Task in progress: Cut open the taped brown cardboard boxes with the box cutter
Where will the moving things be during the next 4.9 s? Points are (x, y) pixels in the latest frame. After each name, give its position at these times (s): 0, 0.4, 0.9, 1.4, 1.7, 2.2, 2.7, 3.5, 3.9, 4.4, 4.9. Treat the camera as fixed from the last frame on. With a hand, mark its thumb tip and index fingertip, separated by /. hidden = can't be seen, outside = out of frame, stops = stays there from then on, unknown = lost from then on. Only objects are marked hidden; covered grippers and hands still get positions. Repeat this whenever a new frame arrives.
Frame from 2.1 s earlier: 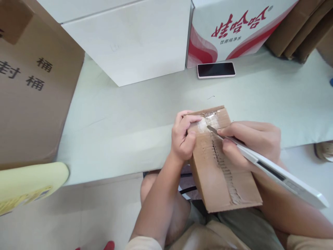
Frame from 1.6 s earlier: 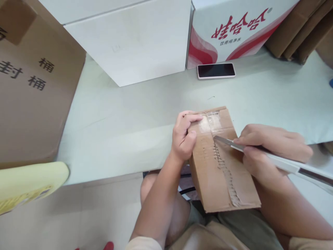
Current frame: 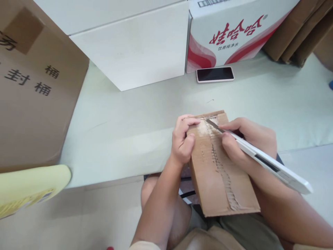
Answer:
white box cutter: (260, 157) (252, 152) (259, 155) (263, 156) (261, 154) (259, 157) (262, 156) (263, 159) (266, 158) stops

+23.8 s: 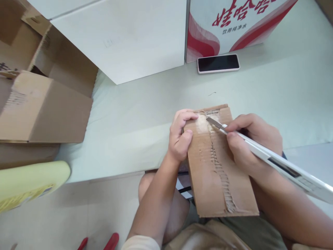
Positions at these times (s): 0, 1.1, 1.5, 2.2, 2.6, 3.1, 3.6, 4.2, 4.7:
white box cutter: (271, 159) (274, 160) (278, 163) (271, 164) (274, 165) (281, 172) (269, 163) (266, 163) (267, 163)
right hand: (226, 136)/(225, 136) (229, 135)/(230, 137) (232, 137)/(235, 140) (233, 136)/(234, 141) (235, 137)/(236, 139) (234, 142)/(236, 147) (230, 136)/(230, 137) stops

